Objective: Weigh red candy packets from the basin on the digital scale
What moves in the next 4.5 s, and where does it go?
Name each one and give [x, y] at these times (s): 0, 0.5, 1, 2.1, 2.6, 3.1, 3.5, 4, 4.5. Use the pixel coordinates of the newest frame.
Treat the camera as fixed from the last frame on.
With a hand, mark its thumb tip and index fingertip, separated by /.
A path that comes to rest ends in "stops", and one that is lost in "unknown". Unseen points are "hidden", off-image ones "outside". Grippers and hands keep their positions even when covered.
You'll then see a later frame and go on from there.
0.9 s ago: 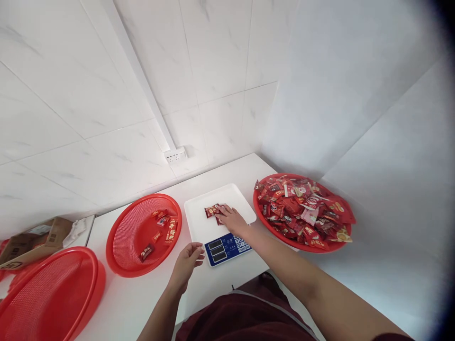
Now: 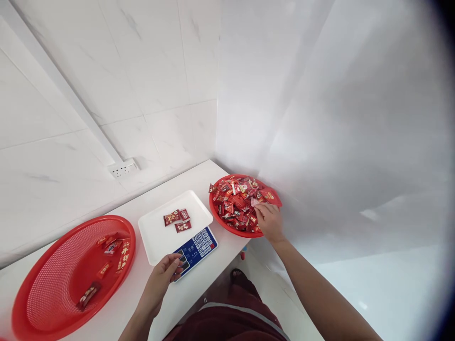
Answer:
long pink candy packet: [256, 202] [191, 257] [168, 240] stops
red and white candy packet: hidden hidden hidden hidden [192, 232] [169, 257] [164, 236] [158, 235] [158, 235]
small red candy packet: hidden hidden hidden hidden [200, 243] [182, 263] [173, 259] [189, 275] [186, 289]
left hand: [181, 256]/[182, 257] [184, 260]/[184, 258] [159, 243]/[150, 236] [165, 246]/[166, 244] [167, 250]/[172, 249] [179, 263]/[178, 258] [170, 262]/[167, 257] [191, 276]/[188, 271] [194, 293]/[189, 296]
right hand: [257, 208]/[252, 206] [198, 245]/[201, 246] [184, 235]/[184, 225] [261, 201]/[256, 194] [203, 232]/[199, 226] [184, 253]/[177, 245] [178, 244]/[176, 232] [188, 281]/[191, 278] [188, 286]/[195, 293]

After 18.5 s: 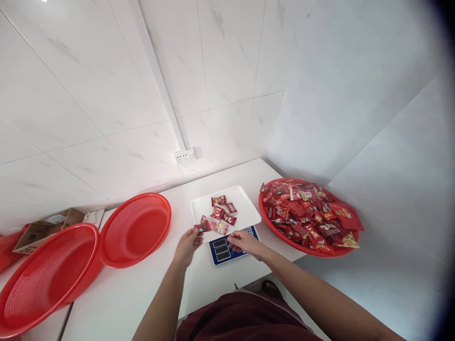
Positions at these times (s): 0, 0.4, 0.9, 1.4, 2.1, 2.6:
long pink candy packet: [215, 225] [215, 225] [215, 225] [209, 232] [206, 231] [154, 229]
small red candy packet: [203, 227] [150, 229] [213, 234] [282, 208] hidden hidden
left hand: [199, 228]/[199, 231] [149, 235]/[150, 231] [209, 233]/[209, 235] [208, 226]/[207, 214] [202, 223]/[201, 212] [155, 221]/[145, 218]
right hand: [226, 239]/[228, 242] [232, 236]/[233, 239] [224, 235]/[221, 227] [282, 207]/[282, 199] [246, 220]/[243, 210] [227, 223]/[225, 208]

